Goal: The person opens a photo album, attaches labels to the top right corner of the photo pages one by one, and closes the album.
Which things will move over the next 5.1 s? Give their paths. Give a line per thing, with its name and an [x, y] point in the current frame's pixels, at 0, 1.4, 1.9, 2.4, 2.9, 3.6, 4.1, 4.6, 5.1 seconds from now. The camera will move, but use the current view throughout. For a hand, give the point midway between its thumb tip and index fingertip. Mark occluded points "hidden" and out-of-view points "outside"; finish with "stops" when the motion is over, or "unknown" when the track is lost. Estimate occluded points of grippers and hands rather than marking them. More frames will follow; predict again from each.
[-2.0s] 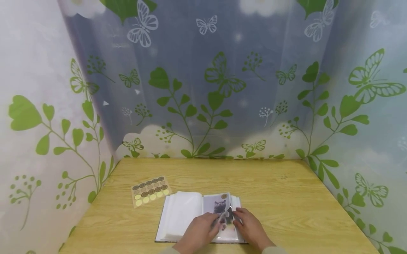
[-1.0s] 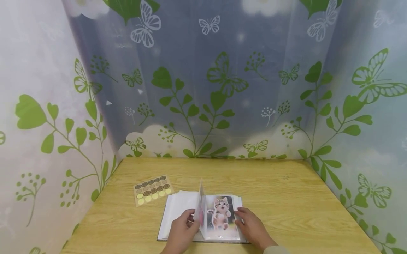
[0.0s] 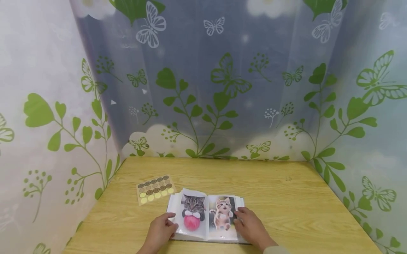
left hand: [178, 215] [183, 220] [182, 213] [174, 205] [160, 197] [149, 189] stops

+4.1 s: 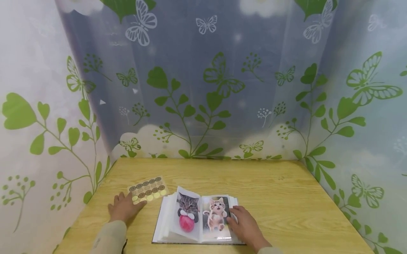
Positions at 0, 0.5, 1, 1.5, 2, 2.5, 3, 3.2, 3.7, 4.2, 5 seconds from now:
sheet of round stickers: [148, 190] [149, 190] [149, 191] [151, 189] [157, 176] [179, 170] [196, 174] [203, 177] [213, 186] stops
left hand: [142, 193] [142, 194] [142, 193] [144, 194] [148, 184] [169, 177] [184, 179] [190, 182] [199, 186] [196, 178] [201, 187]
right hand: [227, 210] [224, 214] [224, 214] [224, 215] [224, 214] [224, 213] [224, 208] [224, 201] [227, 193] stops

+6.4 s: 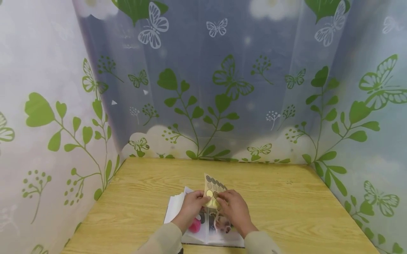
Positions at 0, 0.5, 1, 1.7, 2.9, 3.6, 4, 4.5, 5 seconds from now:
round brown sticker: [216, 194] [216, 195] [215, 196] [216, 197] [217, 198] [218, 199] [219, 198] [222, 198] [227, 198]
left hand: [210, 193] [211, 193] [211, 193] [212, 194] [212, 195] [212, 196] [209, 194] [206, 191] [196, 185]
right hand: [217, 193] [215, 193] [214, 194] [215, 195] [215, 196] [217, 196] [218, 194] [221, 194] [227, 195]

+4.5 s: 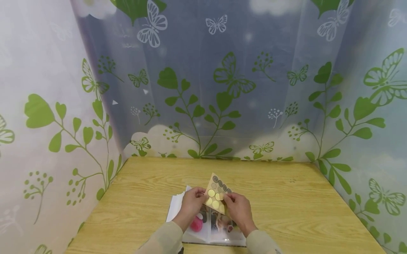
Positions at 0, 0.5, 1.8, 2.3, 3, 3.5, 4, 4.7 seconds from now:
sheet of round stickers: [217, 193] [209, 190] [161, 187] stops
round brown sticker: [224, 197] [229, 197] [229, 200] [229, 201] [229, 201] [226, 201] [218, 198] [214, 197]
left hand: [208, 191] [197, 184] [154, 184] [187, 183] [197, 211] [201, 215] unknown
right hand: [223, 193] [229, 194] [229, 198] [229, 198] [229, 197] [227, 197] [218, 193] [214, 193]

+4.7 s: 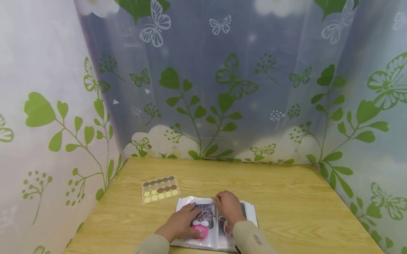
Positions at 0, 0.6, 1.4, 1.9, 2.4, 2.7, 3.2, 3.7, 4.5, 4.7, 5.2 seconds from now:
right hand: [215, 195] [210, 200] [207, 203] [206, 203] [205, 207] [207, 209] [208, 208] [207, 207] stops

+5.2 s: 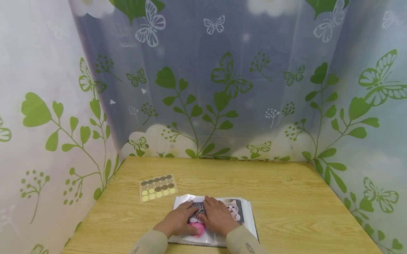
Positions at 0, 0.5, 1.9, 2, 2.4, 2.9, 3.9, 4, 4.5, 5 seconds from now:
right hand: [202, 203] [201, 205] [207, 209] [209, 211] [219, 211] [228, 211] [226, 215] stops

